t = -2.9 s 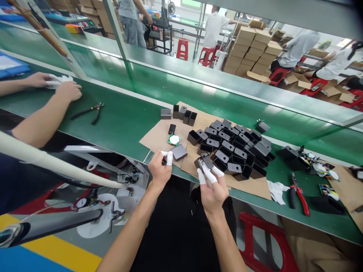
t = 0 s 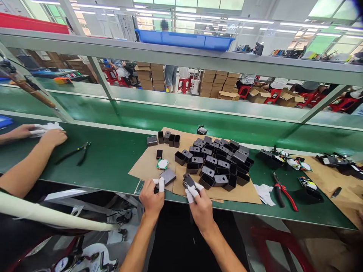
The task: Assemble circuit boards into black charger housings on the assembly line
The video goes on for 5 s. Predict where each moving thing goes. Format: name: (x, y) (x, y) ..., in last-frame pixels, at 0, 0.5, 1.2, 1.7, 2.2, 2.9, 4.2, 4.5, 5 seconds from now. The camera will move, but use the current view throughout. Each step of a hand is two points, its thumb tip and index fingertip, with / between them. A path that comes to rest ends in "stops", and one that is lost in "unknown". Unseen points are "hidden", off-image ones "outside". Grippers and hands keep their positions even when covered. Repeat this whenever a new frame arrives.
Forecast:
black charger with orange USB port: (189, 182) (181, 183) (176, 182) (184, 178) (182, 177) (198, 182) (177, 176) (178, 179) (181, 180)
left hand: (160, 179)/(160, 188) (161, 180)/(160, 188) (162, 180)/(161, 187) (162, 180)/(160, 188) (162, 180)/(160, 188) (164, 178)/(159, 171) (156, 182)/(152, 176) stops
right hand: (191, 191)/(188, 185) (187, 192)/(183, 187) (184, 191)/(180, 185) (189, 189)/(185, 180) (186, 187)/(186, 184) (207, 180)/(199, 175) (186, 188)/(182, 182) (187, 191)/(183, 183) (196, 183)/(193, 178)

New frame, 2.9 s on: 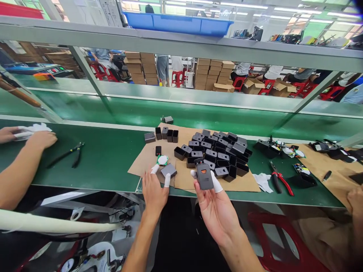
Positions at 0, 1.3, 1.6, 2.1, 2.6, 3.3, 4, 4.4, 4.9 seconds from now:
black charger with orange USB port: (204, 176) (178, 170) (179, 173) (184, 174) (185, 164) (175, 137) (169, 121) stops
black charger housing: (169, 172) (169, 172) (169, 172) (169, 172) (169, 172) (169, 172) (169, 172) (169, 174) (189, 187)
green circuit board with black plug cap: (163, 160) (163, 160) (163, 160) (163, 160) (163, 160) (163, 160) (158, 158) (190, 162) (202, 181)
left hand: (165, 174)/(159, 167) (157, 178)/(153, 173) (158, 178)/(153, 172) (158, 178)/(152, 173) (158, 178)/(153, 173) (155, 180)/(151, 172) (155, 181)/(149, 174) (174, 180)/(167, 169) (199, 196)/(183, 181)
right hand: (211, 173)/(202, 169) (188, 182)/(184, 176) (189, 185)/(185, 178) (199, 176)/(195, 172) (200, 169)/(197, 166) unknown

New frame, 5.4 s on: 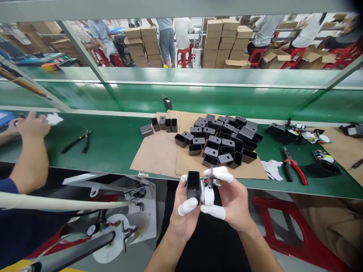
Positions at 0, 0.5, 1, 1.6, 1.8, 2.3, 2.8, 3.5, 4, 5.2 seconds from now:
black charger housing: (193, 187) (193, 197) (199, 207) (200, 209) (199, 208) (197, 207) (197, 208) (196, 206) (204, 204) (199, 207)
green circuit board with black plug cap: (208, 193) (207, 194) (232, 201) (216, 218) (214, 216) (212, 214) (211, 213) (209, 210) (227, 208) (211, 211)
left hand: (196, 200)/(193, 178) (197, 222)/(189, 182) (203, 233)/(193, 188) (210, 230)/(200, 190) (209, 227)/(199, 189) (207, 227)/(198, 188) (209, 230)/(199, 189) (207, 229)/(196, 188) (207, 229)/(197, 187) (209, 232)/(200, 188)
right hand: (202, 208)/(211, 177) (200, 208)/(208, 177) (237, 226)/(227, 179) (216, 242)/(213, 200) (217, 234)/(212, 201) (212, 232)/(209, 196) (212, 233)/(208, 194) (210, 229)/(207, 191) (222, 227)/(224, 188) (212, 227)/(208, 194)

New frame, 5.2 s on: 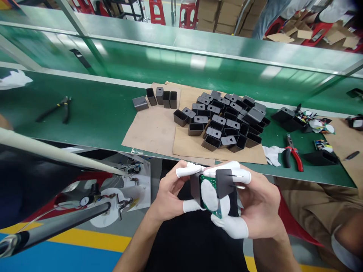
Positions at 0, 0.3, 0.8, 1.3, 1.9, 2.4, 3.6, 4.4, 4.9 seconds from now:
black charger housing: (196, 189) (197, 190) (197, 190) (198, 187) (198, 188) (199, 188) (202, 191) (202, 189) (204, 187)
green circuit board with black plug cap: (212, 195) (212, 195) (212, 195) (209, 191) (209, 192) (209, 190) (215, 197) (211, 191) (220, 190)
left hand: (207, 215)/(201, 171) (208, 215)/(202, 171) (208, 215)/(202, 171) (207, 215)/(201, 169) (208, 215)/(201, 170) (208, 219)/(201, 173) (213, 219)/(207, 176) (209, 219)/(203, 170) (212, 216)/(206, 171)
right hand: (212, 212)/(213, 179) (211, 213)/(215, 181) (210, 212)/(214, 183) (208, 206)/(209, 181) (207, 206)/(208, 178) (206, 204)/(206, 175) (216, 211)/(215, 183) (208, 208)/(209, 177) (219, 210)/(229, 172)

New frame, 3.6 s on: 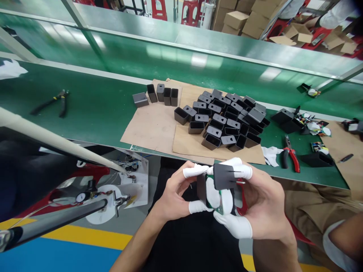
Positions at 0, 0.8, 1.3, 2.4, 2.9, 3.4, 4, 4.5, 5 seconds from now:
green circuit board with black plug cap: (217, 195) (212, 189) (222, 188) (215, 197) stops
right hand: (217, 209)/(218, 180) (208, 205)/(211, 175) (220, 207)/(231, 170) (214, 221)/(222, 183) (210, 217)/(218, 181) (212, 211)/(217, 179) (210, 207)/(217, 176) stops

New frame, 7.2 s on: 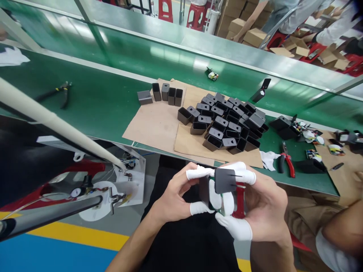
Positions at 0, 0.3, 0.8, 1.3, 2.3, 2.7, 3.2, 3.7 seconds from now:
black charger housing: (205, 190) (205, 190) (209, 186) (194, 186) (177, 133) (144, 117) (131, 106) (126, 128)
green circuit board with black plug cap: (220, 197) (218, 198) (213, 186) (200, 161) hidden hidden hidden hidden
green circuit board with black plug cap: (213, 76) (213, 76) (213, 76) (213, 76) (213, 76) (213, 76) (146, 39) (120, 36)
left hand: (213, 214)/(212, 177) (212, 214)/(211, 176) (213, 210)/(205, 168) (180, 188)/(196, 161) (172, 152)/(166, 127) (138, 117)/(136, 117) (123, 107)/(120, 111) (117, 134)/(117, 132)
right hand: (216, 210)/(221, 183) (214, 208)/(220, 182) (207, 210)/(215, 166) (198, 203)/(209, 162) (174, 141)/(185, 104) (166, 60)/(173, 57) (164, 67)/(167, 65) (163, 85)/(164, 78)

